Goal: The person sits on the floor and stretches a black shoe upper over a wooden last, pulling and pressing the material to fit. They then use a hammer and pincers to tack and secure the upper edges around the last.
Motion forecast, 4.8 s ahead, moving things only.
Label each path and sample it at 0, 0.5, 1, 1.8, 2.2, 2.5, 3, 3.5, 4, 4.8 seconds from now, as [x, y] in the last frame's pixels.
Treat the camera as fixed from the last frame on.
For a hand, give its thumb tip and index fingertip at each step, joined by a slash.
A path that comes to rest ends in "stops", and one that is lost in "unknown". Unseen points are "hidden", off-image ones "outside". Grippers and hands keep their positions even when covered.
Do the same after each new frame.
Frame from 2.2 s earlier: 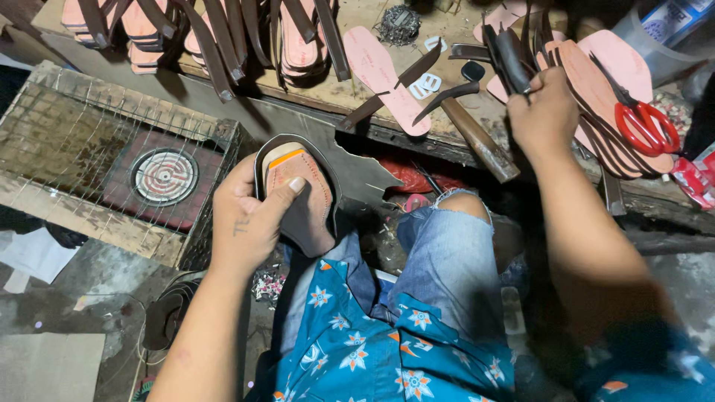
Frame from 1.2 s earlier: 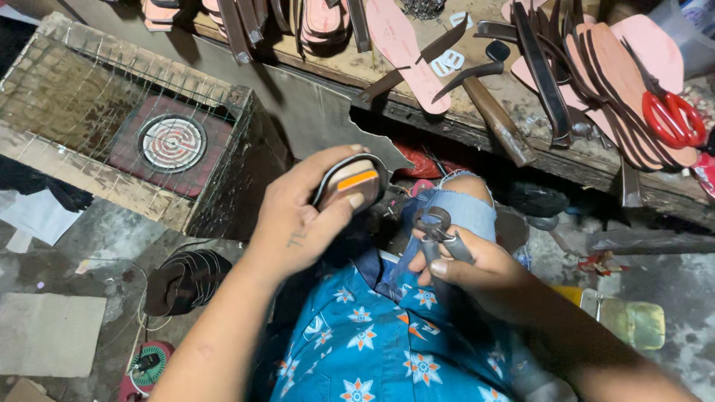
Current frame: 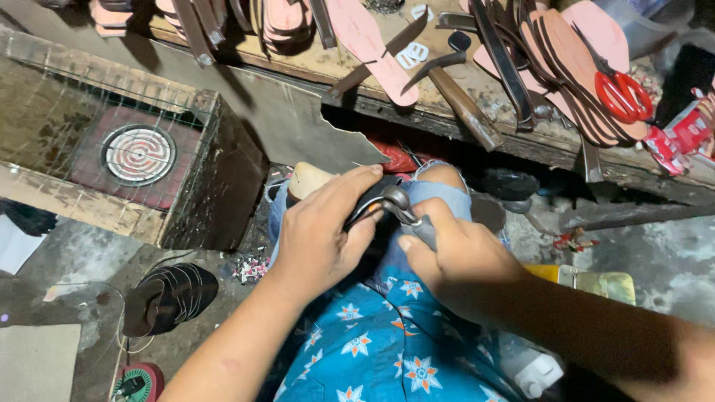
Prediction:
black shoe upper on wooden last: [341, 195] [322, 169] [289, 165] [270, 162] [264, 169] [261, 171] [270, 168] [308, 172] [364, 218] [374, 215]
metal pincers with gray handles: [411, 219] [369, 164] [323, 167] [282, 158] [269, 171] [266, 185] [367, 247] [443, 294] stops
cobbler's hammer with wooden handle: [461, 104] [461, 104] [461, 104] [461, 104] [461, 104] [461, 104] [461, 104] [458, 100] [506, 136] [468, 228]
left hand: [374, 216]/[375, 175] [329, 166]/[320, 128] [279, 158]/[279, 117] [237, 133]/[243, 107] [231, 147]/[240, 125] [233, 142]/[229, 137] [233, 139]/[219, 116] [311, 175]/[283, 132] [397, 198]/[399, 188] [405, 200]/[401, 195]
right hand: [408, 247]/[419, 217] [372, 191]/[382, 165] [317, 185]/[332, 155] [303, 200]/[314, 172] [295, 208]/[302, 180] [287, 215]/[287, 181] [409, 266]/[390, 230] [456, 180]/[471, 146] [484, 182]/[503, 166] [460, 243]/[473, 238]

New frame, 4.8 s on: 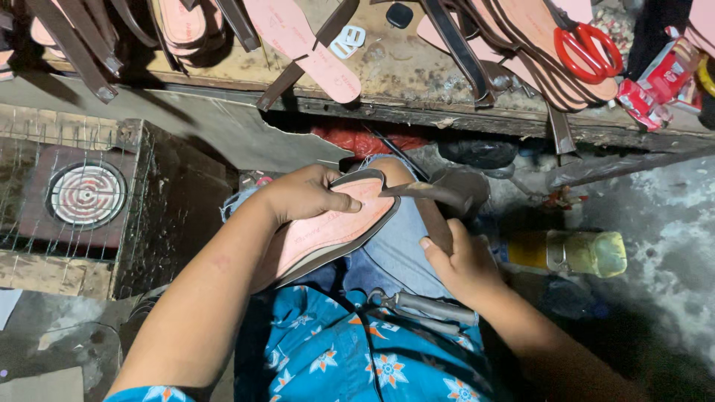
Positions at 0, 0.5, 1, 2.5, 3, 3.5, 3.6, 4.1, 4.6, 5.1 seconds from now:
black shoe upper on wooden last: [330, 229] [314, 206] [312, 203] outside [58, 302] [23, 233] [36, 226] [69, 212] [58, 213] [67, 217]
cobbler's hammer with wooden handle: [436, 221] [450, 93] [423, 68] [439, 76] stops
left hand: [358, 209]/[357, 201] [318, 261]/[302, 201] [314, 240]/[290, 196] [5, 377]/outside [49, 310]/[52, 321] [49, 268]/[45, 274] [53, 262]/[46, 267] [80, 245]/[85, 239] [65, 240]/[50, 239] [70, 252]/[65, 249]
right hand: [427, 242]/[441, 233] [453, 134]/[468, 87] [409, 146]/[405, 109] [381, 237]/[379, 213] [366, 245]/[363, 220] [353, 250]/[353, 223] [354, 251]/[356, 226] [365, 289]/[362, 276] [365, 283]/[365, 277] [367, 284]/[365, 278]

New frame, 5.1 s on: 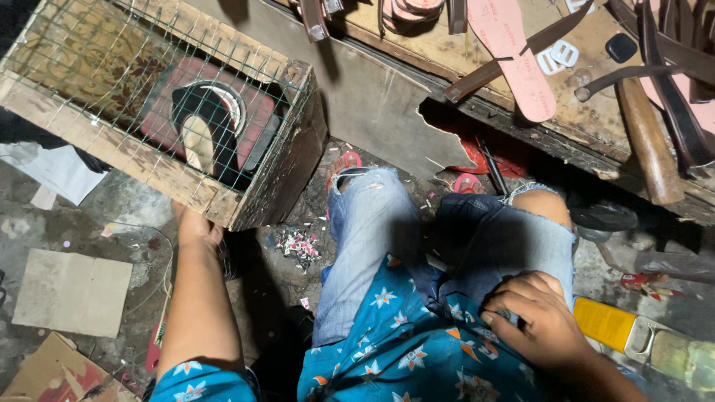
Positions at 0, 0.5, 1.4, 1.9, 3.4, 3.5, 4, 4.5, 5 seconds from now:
black shoe upper on wooden last: [202, 141] [142, 257] [441, 270] [425, 262] [463, 334] [474, 333] [489, 231] [483, 241] [477, 249]
metal pincers with gray handles: hidden hidden hidden hidden hidden hidden [525, 362] [556, 283] [544, 289]
left hand: [196, 175]/[189, 170] [152, 306]/[139, 297] [399, 250]/[417, 234] [390, 233]/[394, 218] [460, 293]/[501, 307] [483, 291]/[512, 297] [533, 245]/[521, 205] [521, 270]/[541, 230] [518, 285]/[543, 248]
right hand: [490, 322]/[490, 315] [494, 324]/[507, 316] [455, 266]/[463, 205] [475, 237]/[463, 218] [504, 280]/[503, 280] [519, 283]/[513, 280] [518, 378]/[529, 334] [547, 303]/[552, 266] [538, 310]/[551, 284]

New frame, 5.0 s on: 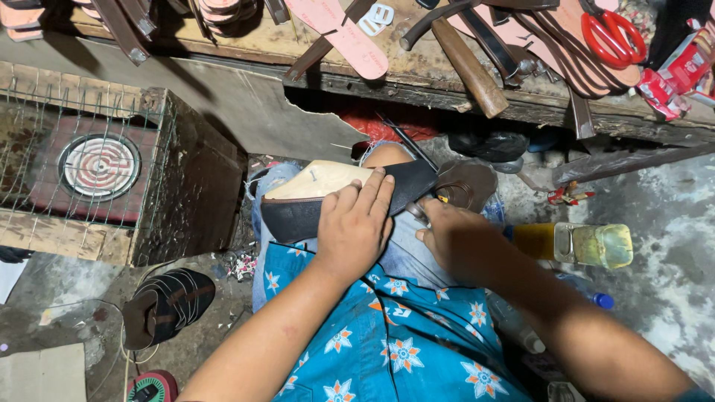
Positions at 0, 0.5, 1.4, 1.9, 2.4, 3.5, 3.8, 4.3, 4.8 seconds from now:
black shoe upper on wooden last: [341, 195] [342, 176] [336, 178] [339, 175] [343, 175] [350, 172] [356, 172] [391, 203] [357, 176]
metal pincers with gray handles: [422, 214] [399, 179] [396, 186] [394, 187] [395, 188] [430, 163] [451, 178] [444, 264] [374, 218]
left hand: [389, 216]/[390, 175] [376, 173]/[369, 146] [369, 188]/[374, 151] [369, 185]/[374, 148] [378, 168]/[371, 148] [357, 188]/[341, 149] [371, 207]/[355, 165] [388, 259]/[399, 226] [346, 211]/[327, 182]
right hand: [421, 234]/[427, 208] [396, 188]/[404, 174] [401, 205]/[410, 189] [402, 207]/[406, 199] [406, 206]/[404, 190] [403, 176]/[408, 155] [418, 213]/[432, 177] [439, 297]/[415, 285] [360, 228]/[358, 209]

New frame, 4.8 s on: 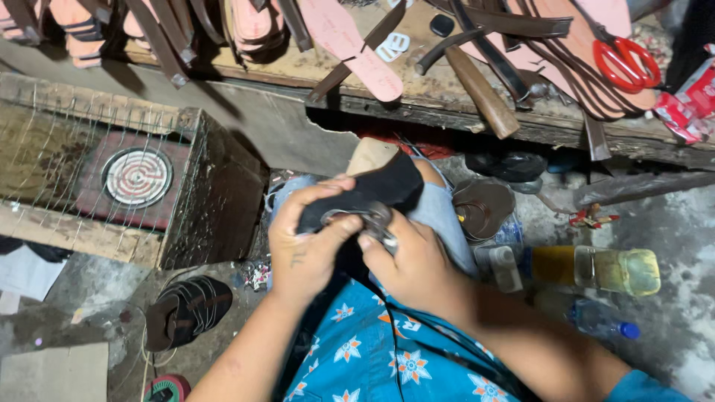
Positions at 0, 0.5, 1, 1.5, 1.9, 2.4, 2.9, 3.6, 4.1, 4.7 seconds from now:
black shoe upper on wooden last: [366, 192] [340, 200] [331, 208] [338, 217] [332, 207] [328, 197] [336, 200] [340, 202] [309, 198] [308, 226]
metal pincers with gray handles: [382, 232] [313, 252] [358, 258] [358, 264] [343, 244] [325, 221] [319, 230] [337, 236] [401, 165] [379, 212]
left hand: [355, 224]/[338, 197] [300, 253]/[307, 217] [310, 257]/[307, 223] [313, 267]/[317, 234] [305, 251]/[301, 218] [289, 221]/[291, 196] [304, 222]/[301, 198] [307, 230]/[299, 193] [258, 215]/[248, 193] [275, 237]/[294, 238]
right hand: [368, 241]/[367, 223] [319, 269]/[328, 255] [364, 278]/[347, 252] [366, 282]/[364, 259] [341, 258]/[352, 239] [327, 234]/[335, 218] [331, 258]/[339, 237] [342, 256]/[345, 236] [381, 177]/[395, 162] [364, 237]/[364, 217]

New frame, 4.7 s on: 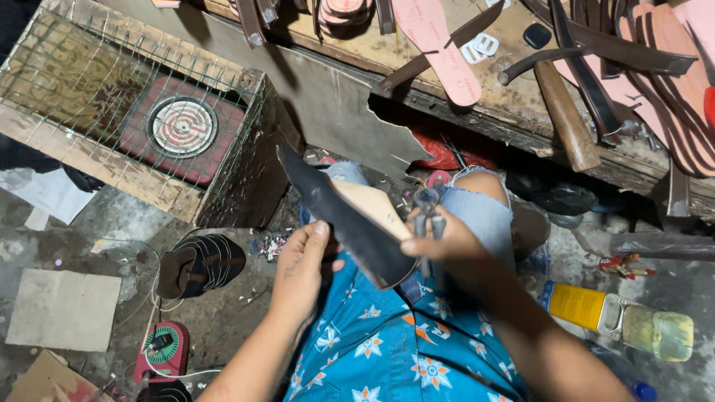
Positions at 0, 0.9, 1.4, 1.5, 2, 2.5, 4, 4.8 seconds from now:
black shoe upper on wooden last: [352, 221] [378, 207] [371, 206] [372, 207] [362, 196] [360, 195] [385, 205] [340, 202]
metal pincers with gray handles: [428, 223] [487, 223] [492, 224] [492, 224] [434, 253] [424, 265] [437, 250] [449, 227]
left hand: [318, 226]/[334, 230] [349, 216]/[378, 212] [345, 200]/[376, 198] [346, 198]/[378, 199] [343, 200]/[369, 194] [342, 207]/[368, 197] [357, 205]/[389, 206] [335, 195]/[321, 157]
right hand: [408, 246]/[409, 224] [470, 226]/[470, 212] [476, 225]/[475, 210] [474, 226]/[475, 209] [397, 272]/[419, 239] [397, 278]/[411, 249] [402, 268]/[419, 235] [424, 228]/[429, 212]

